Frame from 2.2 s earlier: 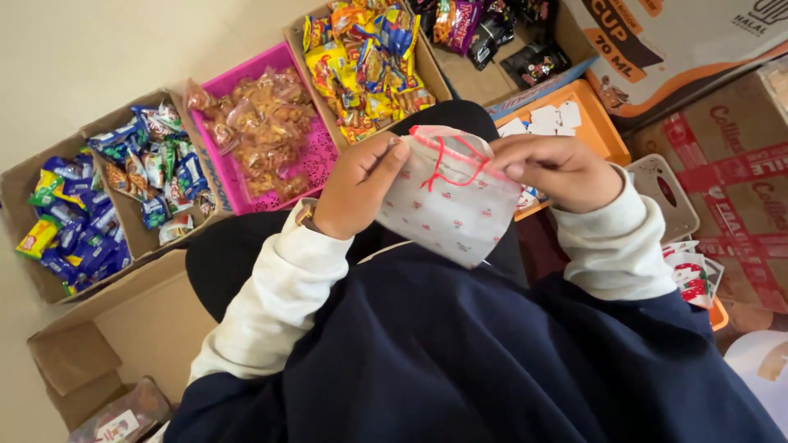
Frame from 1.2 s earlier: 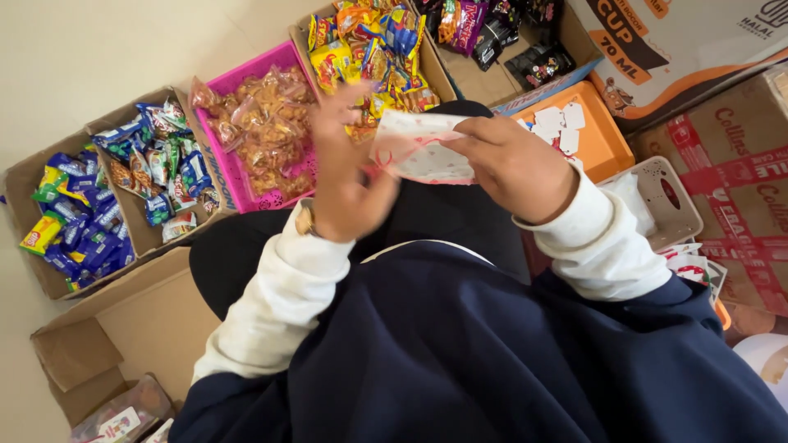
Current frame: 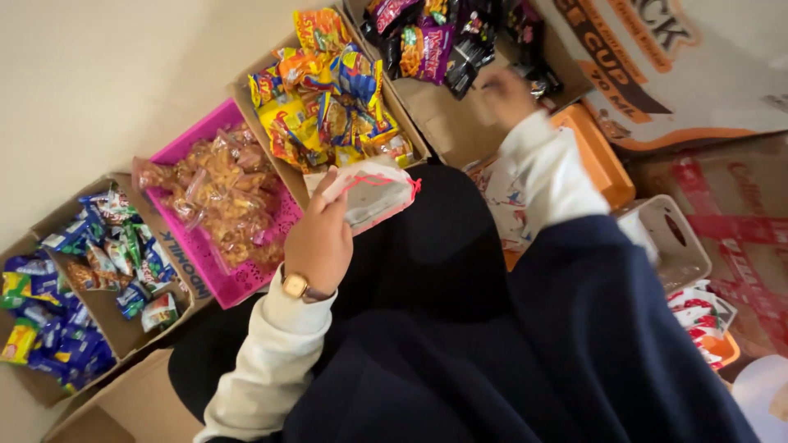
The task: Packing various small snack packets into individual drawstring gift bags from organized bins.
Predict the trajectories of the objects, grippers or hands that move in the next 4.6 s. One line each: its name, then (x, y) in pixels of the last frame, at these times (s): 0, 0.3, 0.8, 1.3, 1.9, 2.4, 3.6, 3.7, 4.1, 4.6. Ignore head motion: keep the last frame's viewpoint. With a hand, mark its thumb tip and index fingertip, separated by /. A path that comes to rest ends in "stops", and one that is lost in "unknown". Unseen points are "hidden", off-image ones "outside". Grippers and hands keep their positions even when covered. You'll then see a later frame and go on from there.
translucent gift bag with red drawstring: (372, 194) (361, 179) (367, 187) (366, 225) (333, 311) (321, 295) (352, 305) (351, 310) (339, 315) (313, 271)
black snack packet: (539, 81) (510, 89) (481, 109) (440, 137) (302, 412) hidden (339, 351) (336, 358) (326, 356) (293, 292)
left hand: (337, 220)/(346, 188) (328, 213)/(337, 181) (330, 218)/(340, 183) (333, 258)/(340, 220) (331, 331)/(333, 283) (352, 340)/(363, 301) (331, 312)/(308, 307) (321, 315)/(298, 305) (316, 331)/(330, 330) (292, 289)/(291, 271)
right hand: (489, 99)/(486, 76) (528, 82)/(543, 78) (489, 109)/(509, 84) (464, 156)/(500, 89) (366, 346)/(348, 348) (373, 324)/(359, 308) (398, 292)/(365, 284) (393, 295)/(360, 290) (381, 298)/(340, 277) (358, 268)/(321, 254)

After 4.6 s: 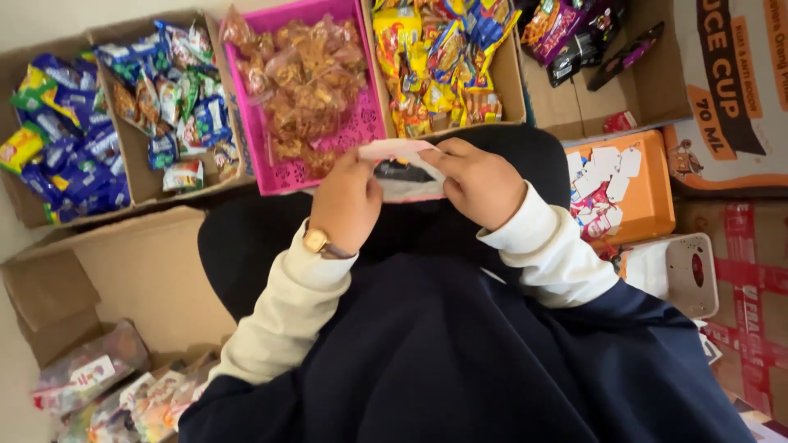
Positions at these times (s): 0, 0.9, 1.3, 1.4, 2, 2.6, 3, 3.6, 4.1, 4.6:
translucent gift bag with red drawstring: (401, 171) (358, 109) (380, 120) (387, 140) (396, 171) (374, 196) (384, 180) (391, 160) (403, 177) (365, 202)
black snack packet: (404, 172) (357, 111) (375, 123) (384, 139) (367, 181) (351, 220) (343, 185) hidden hidden (374, 193)
yellow and orange snack packet: (480, 108) (459, 98) (478, 8) (456, 56) (404, 193) (396, 186) (411, 183) (391, 175) (375, 200) (360, 225)
left hand: (373, 183)/(375, 166) (325, 131)/(335, 80) (348, 147)/(367, 90) (364, 151)/(384, 99) (388, 208)/(401, 174) (351, 190)/(262, 134) (355, 203)/(329, 182) (373, 198)/(341, 175) (362, 208)/(368, 192) (346, 213)/(357, 189)
right hand: (449, 183)/(422, 155) (462, 100)/(464, 86) (483, 46)/outside (455, 108)/(453, 51) (424, 204)/(417, 184) (415, 216)/(405, 180) (416, 213)/(414, 164) (431, 159)/(437, 176) (393, 216)/(388, 213) (373, 229)/(387, 218)

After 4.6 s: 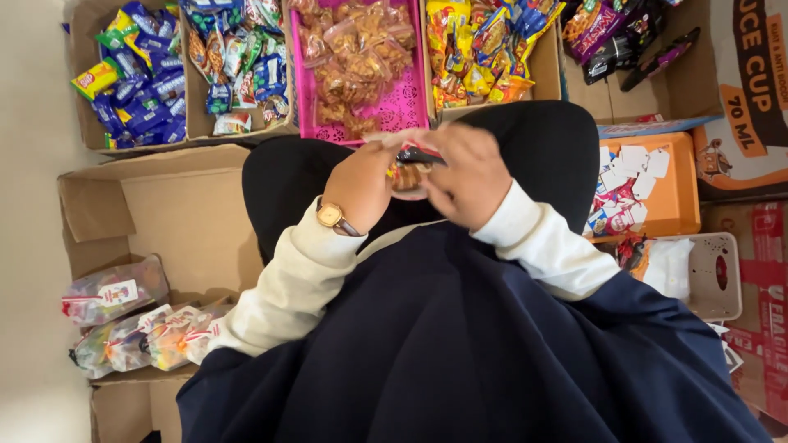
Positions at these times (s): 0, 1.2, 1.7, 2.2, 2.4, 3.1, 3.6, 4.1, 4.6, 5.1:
translucent gift bag with red drawstring: (410, 164) (388, 130) (381, 109) (351, 95) (350, 99) (317, 109) (326, 130) (321, 133) (319, 130) (317, 119)
black snack packet: (420, 156) hidden (385, 103) (355, 87) (354, 90) (320, 104) hidden hidden hidden hidden
yellow and orange snack packet: (406, 178) (396, 143) (379, 119) (348, 103) (347, 107) (337, 128) (325, 150) (327, 148) hidden hidden
white, green and red snack packet: (233, 123) (233, 123) (233, 123) (251, 123) (260, 123) (308, 124) (309, 136) (308, 131) (318, 135) (314, 126)
left hand: (388, 175)/(401, 155) (383, 166)/(374, 151) (295, 129)/(280, 103) (257, 117)/(250, 119) (263, 117)/(265, 117) (295, 132)/(297, 114) (307, 139)/(293, 133) (303, 155)/(289, 117) (293, 164)/(297, 104) (297, 148)/(300, 128)
right hand: (417, 186)/(430, 178) (424, 162)/(416, 139) (411, 138)/(397, 107) (375, 120)/(365, 87) (372, 121)/(363, 89) (350, 149)/(327, 93) (364, 177)/(321, 128) (366, 157)/(327, 130) (365, 151)/(334, 113) (349, 144)/(323, 104)

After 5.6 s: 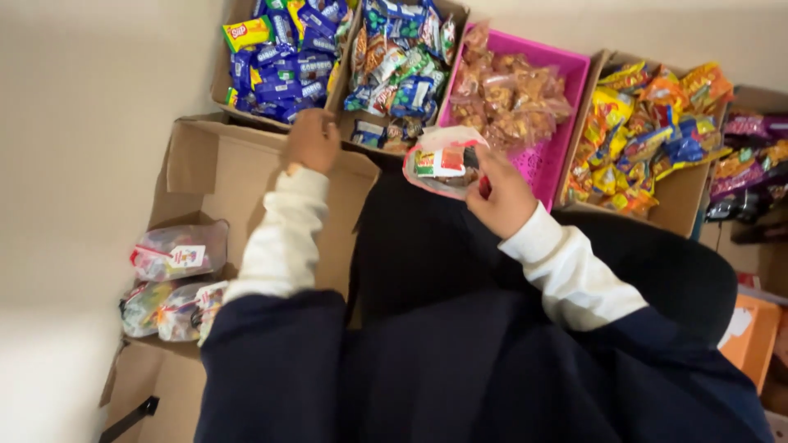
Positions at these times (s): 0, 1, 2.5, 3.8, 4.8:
translucent gift bag with red drawstring: (446, 162) (435, 141) (438, 258) (446, 244) (438, 263)
white, green and red snack packet: (440, 162) (428, 142) (432, 266) (449, 251) (431, 279)
small blue snack packet: (293, 111) (299, 84) (454, 248) (466, 227) (459, 246)
left hand: (331, 128)/(327, 115) (298, 107)/(288, 88) (404, 253)/(401, 234) (380, 235)/(362, 241) (410, 238)/(411, 213)
right hand: (474, 194)/(473, 158) (463, 175)/(465, 136) (474, 268)/(464, 216) (501, 233)/(496, 229) (461, 272)/(473, 224)

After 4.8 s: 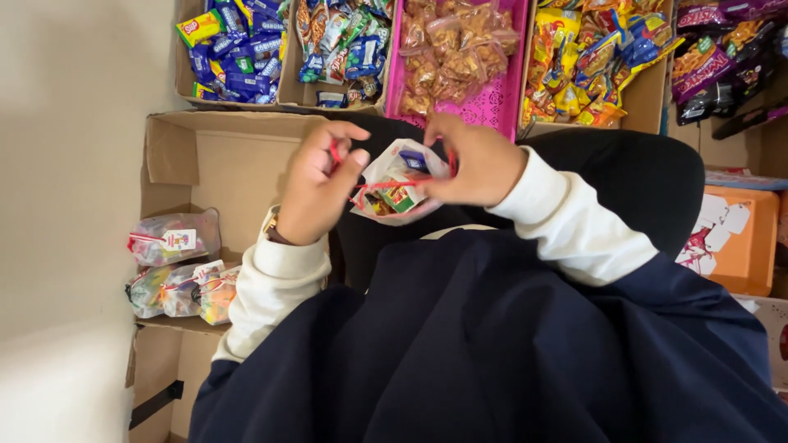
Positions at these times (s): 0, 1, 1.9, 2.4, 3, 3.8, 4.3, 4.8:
translucent gift bag with red drawstring: (400, 183) (410, 191) (406, 192) (400, 196) (405, 190) (386, 189) (392, 191) (490, 153)
white, green and red snack packet: (394, 197) hidden (404, 183) (389, 190) (402, 184) hidden hidden hidden
left hand: (365, 158)/(361, 135) (383, 194)/(384, 172) (373, 179)/(363, 182) (365, 177)/(367, 169) (375, 183)/(387, 168) (353, 194)/(346, 179) (330, 204)/(315, 210) (405, 153)/(395, 176)
right hand: (427, 192)/(431, 145) (446, 174)/(428, 185) (439, 175)/(444, 161) (428, 199)/(437, 194) (434, 181)/(452, 177) (466, 172)/(460, 171) (504, 171)/(502, 171) (691, 150)/(687, 153)

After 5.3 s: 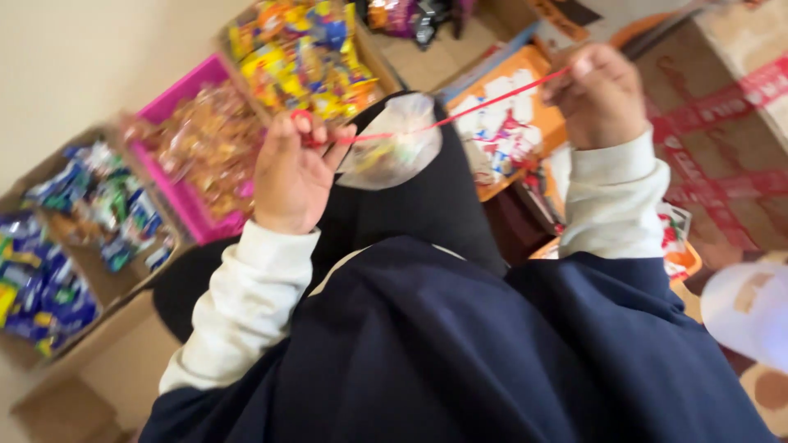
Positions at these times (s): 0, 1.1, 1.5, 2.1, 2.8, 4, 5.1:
translucent gift bag with red drawstring: (392, 144) (388, 158) (388, 159) (378, 174) (375, 176) (368, 182) (381, 209)
small white and red gift tag: hidden (486, 141) (504, 119) (418, 175) (421, 156) (405, 180) hidden
left hand: (281, 127)/(300, 133) (305, 117)/(317, 114) (301, 120)/(317, 117) (295, 126)/(312, 121) (295, 130)/(313, 124) (294, 144)/(321, 137) (365, 155)/(391, 146)
right hand: (586, 63)/(575, 67) (483, 143)/(489, 143) (501, 123)/(505, 120) (428, 173)/(407, 159) (427, 163)/(415, 134) (498, 133)/(495, 123) (375, 208)/(391, 201)

